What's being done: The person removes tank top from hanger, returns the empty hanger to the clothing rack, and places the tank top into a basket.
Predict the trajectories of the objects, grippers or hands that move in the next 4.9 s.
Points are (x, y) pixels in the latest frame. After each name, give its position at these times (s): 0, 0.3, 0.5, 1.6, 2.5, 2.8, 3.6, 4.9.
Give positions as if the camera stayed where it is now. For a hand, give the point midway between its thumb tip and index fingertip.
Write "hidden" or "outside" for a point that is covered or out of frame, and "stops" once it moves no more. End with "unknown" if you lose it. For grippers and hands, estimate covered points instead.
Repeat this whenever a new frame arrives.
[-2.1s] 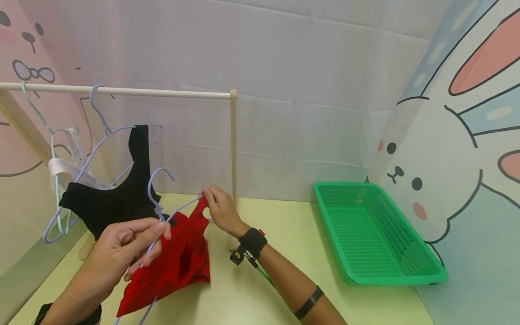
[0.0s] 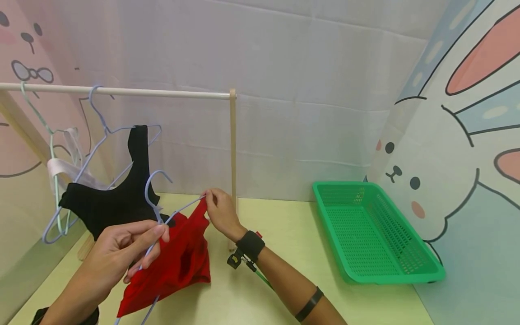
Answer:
light blue wire hanger: (161, 242) (162, 242) (163, 243) (164, 245) (165, 242) (167, 240) (169, 237) (170, 234)
right hand: (203, 196) (204, 196) (204, 198) (204, 200) (205, 206) (206, 208) (206, 211) (177, 267)

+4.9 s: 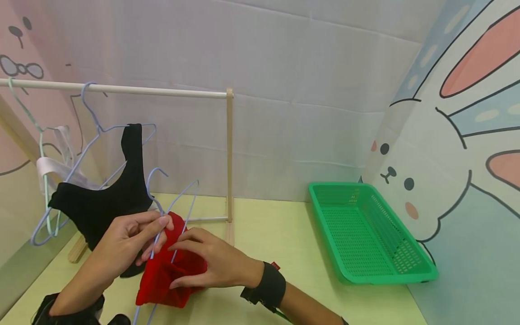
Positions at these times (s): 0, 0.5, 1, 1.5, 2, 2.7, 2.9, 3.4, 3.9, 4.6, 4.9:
red tank top: (169, 266) (168, 268) (165, 265) (164, 261) (164, 260) (165, 258) (165, 259) (168, 259) (173, 258) (180, 265) (180, 266)
light blue wire hanger: (165, 236) (165, 235) (166, 233) (166, 231) (167, 229) (165, 225) (165, 225) (164, 222) (164, 221) stops
left hand: (165, 229) (166, 228) (166, 228) (168, 225) (169, 222) (169, 214) (169, 214) (169, 211) (168, 210) (168, 205) (170, 204)
right hand: (172, 269) (165, 277) (163, 291) (160, 288) (163, 285) (166, 293) (166, 295) (167, 302) (169, 309) outside outside

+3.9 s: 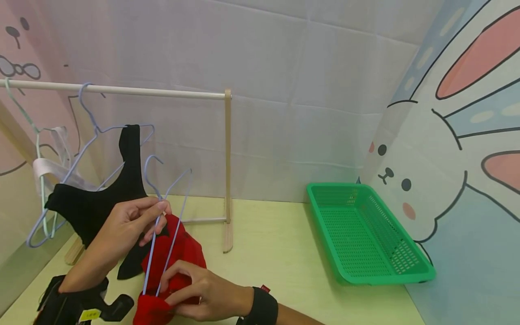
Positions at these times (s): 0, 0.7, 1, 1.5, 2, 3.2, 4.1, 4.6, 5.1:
red tank top: (171, 259) (178, 266) (178, 268) (178, 269) (177, 267) (173, 274) (174, 275) (175, 276) (181, 278)
light blue wire hanger: (162, 222) (162, 220) (162, 219) (163, 217) (162, 219) (157, 217) (151, 215) stops
left hand: (166, 211) (166, 206) (168, 205) (168, 204) (168, 204) (161, 200) (155, 198) stops
right hand: (167, 311) outside outside outside (169, 318) (179, 263) (186, 273) (192, 278) (197, 274)

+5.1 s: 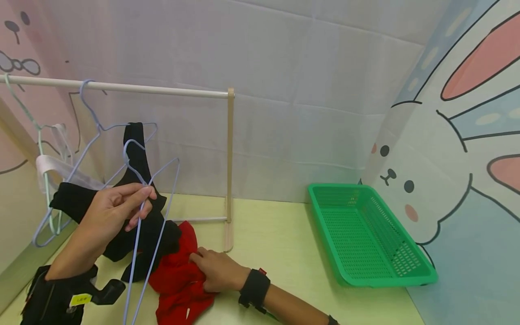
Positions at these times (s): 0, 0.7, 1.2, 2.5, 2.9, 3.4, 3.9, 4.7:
red tank top: (181, 277) (186, 277) (186, 278) (188, 270) (187, 267) (189, 266) (196, 263) (208, 252)
right hand: (197, 274) (200, 269) (201, 268) (200, 257) (201, 251) (201, 249) (210, 247) (217, 237)

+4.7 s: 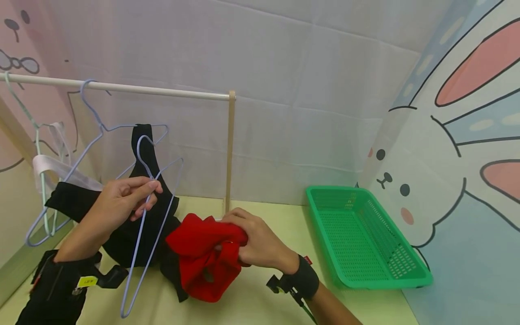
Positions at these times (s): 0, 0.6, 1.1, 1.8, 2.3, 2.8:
red tank top: (207, 254) (215, 245) (225, 238) (240, 227) (261, 220) (279, 213)
light blue wire hanger: (152, 209) (156, 209) (159, 209) (161, 208) (165, 206) (171, 200)
left hand: (158, 188) (163, 189) (164, 190) (169, 188) (171, 185) (178, 181)
right hand: (217, 239) (227, 232) (237, 224) (253, 212) (276, 204) (293, 198)

